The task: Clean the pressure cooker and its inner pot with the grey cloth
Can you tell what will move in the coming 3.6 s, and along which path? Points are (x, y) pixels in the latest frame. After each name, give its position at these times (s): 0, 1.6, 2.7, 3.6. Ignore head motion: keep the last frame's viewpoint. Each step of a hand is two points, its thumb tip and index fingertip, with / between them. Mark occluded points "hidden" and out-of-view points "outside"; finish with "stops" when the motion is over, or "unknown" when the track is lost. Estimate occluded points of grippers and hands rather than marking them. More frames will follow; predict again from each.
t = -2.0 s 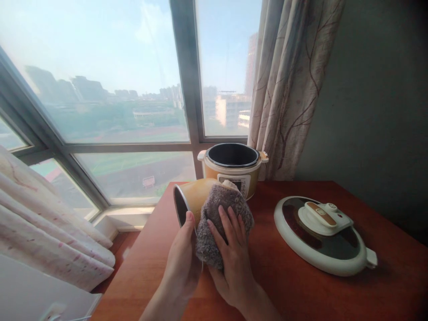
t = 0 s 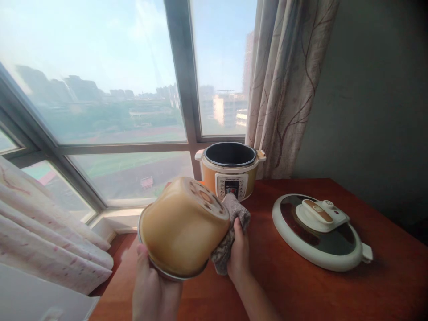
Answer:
golden inner pot: (184, 228) (190, 240) (170, 234) (190, 240)
grey patterned cloth: (230, 230) (235, 208) (213, 244) (237, 208)
left hand: (147, 241)/(156, 221) (152, 242)/(157, 230) (134, 243)/(143, 227) (167, 251)/(173, 249)
right hand: (236, 219)/(230, 211) (229, 191)/(223, 181) (211, 278)/(204, 231) (229, 191)/(218, 181)

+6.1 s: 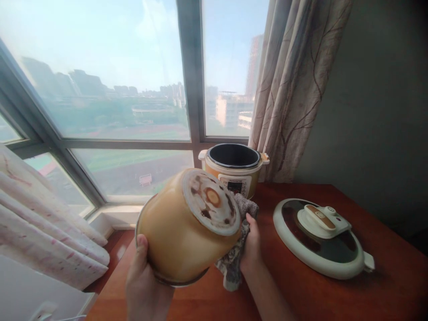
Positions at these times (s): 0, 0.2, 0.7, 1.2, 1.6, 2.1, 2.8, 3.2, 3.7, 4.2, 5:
golden inner pot: (189, 227) (187, 224) (184, 221) (221, 244) (208, 232) (189, 210) (186, 204) (186, 204) (183, 204) (200, 193) (232, 127)
grey patterned cloth: (239, 241) (233, 246) (226, 261) (233, 232) (240, 207) (234, 264) (230, 265) stops
left hand: (145, 231)/(156, 218) (147, 232)/(156, 217) (151, 235)/(162, 224) (196, 275)/(187, 301) (204, 245)/(203, 269) (179, 222)/(179, 242) (183, 225)/(184, 240) (183, 224)/(184, 238) (186, 226)/(186, 242) (224, 236)/(217, 242) (196, 132)/(192, 120)
right hand: (243, 212)/(225, 213) (241, 215)/(224, 212) (239, 221)/(224, 219) unknown

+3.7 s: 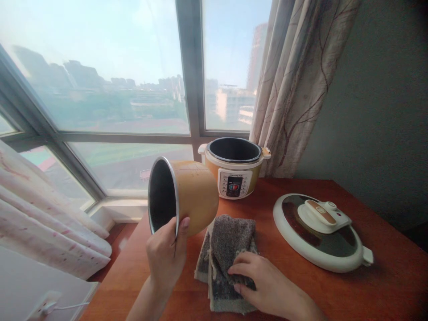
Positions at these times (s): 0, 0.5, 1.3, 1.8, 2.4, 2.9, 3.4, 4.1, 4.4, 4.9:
golden inner pot: (182, 199) (199, 188) (234, 119) (236, 133) (234, 147) (233, 151) (236, 160) stops
gold and white pressure cooker body: (234, 169) (234, 169) (234, 169) (234, 169) (234, 169) (231, 172) (233, 186) stops
left hand: (185, 221)/(186, 237) (224, 231)/(217, 237) (195, 125)/(191, 112) (207, 126)/(206, 119) (211, 145)/(211, 144) (210, 150)/(211, 150) (208, 156)/(211, 154) (207, 158)/(207, 152) (203, 155)/(205, 153) (195, 161)/(199, 154)
right hand: (240, 277)/(227, 273) (232, 162)/(232, 148) (270, 113)/(269, 101) (263, 126)/(264, 119) (255, 143)/(259, 140) (254, 150)/(257, 146) (264, 161)/(261, 156) (265, 161)/(262, 158) (269, 160)/(267, 155) (312, 194)/(315, 189)

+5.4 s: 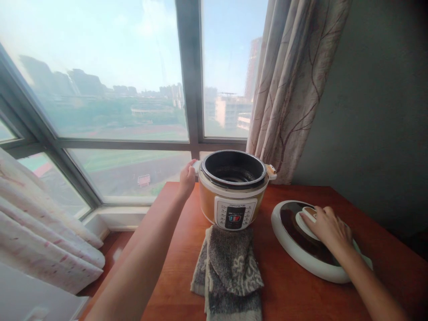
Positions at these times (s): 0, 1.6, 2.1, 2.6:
white-rimmed pressure cooker lid: (318, 238) (229, 163) (229, 165) (231, 166)
right hand: (304, 212)/(314, 211) (221, 145)/(229, 139) (222, 147)/(230, 143) (221, 147)/(230, 144)

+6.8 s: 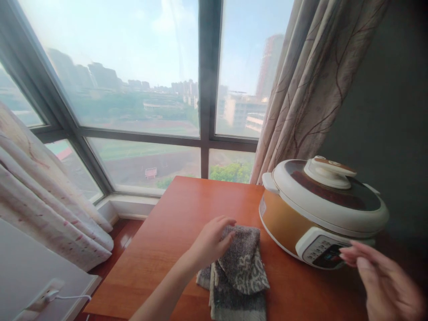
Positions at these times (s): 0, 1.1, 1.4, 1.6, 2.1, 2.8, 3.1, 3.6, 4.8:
grey patterned cloth: (236, 271) (236, 268) (237, 269) (237, 271) (238, 272) (239, 271) (240, 270) (241, 250) (228, 249)
left hand: (232, 235)/(238, 228) (232, 273)/(238, 249) (220, 267)/(230, 266) (221, 279)/(227, 284) (222, 281)/(230, 283) (214, 273)/(229, 269) (211, 245)/(224, 240) (214, 191)/(215, 181) (213, 182)/(216, 181)
right hand: (363, 260)/(365, 245) (247, 253)/(243, 263) (249, 273)/(244, 268) (259, 288)/(247, 276) (274, 281)/(267, 278) (273, 275)/(264, 268) (268, 255)/(261, 249) (266, 196)/(269, 197) (245, 187)/(241, 187)

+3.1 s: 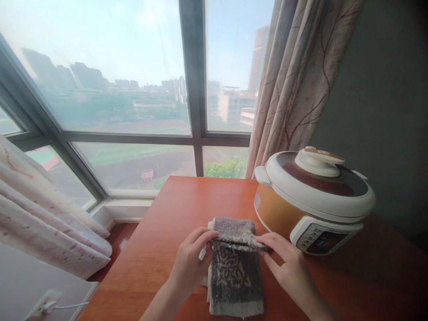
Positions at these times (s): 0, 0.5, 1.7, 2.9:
grey patterned cloth: (235, 266) (232, 246) (224, 245) (223, 259)
left hand: (206, 243)/(219, 237) (203, 189)/(205, 178) (207, 179)/(209, 178) (197, 294)/(210, 291)
right hand: (262, 248)/(255, 243) (257, 190)/(261, 191) (238, 182)/(235, 182) (251, 289)/(248, 289)

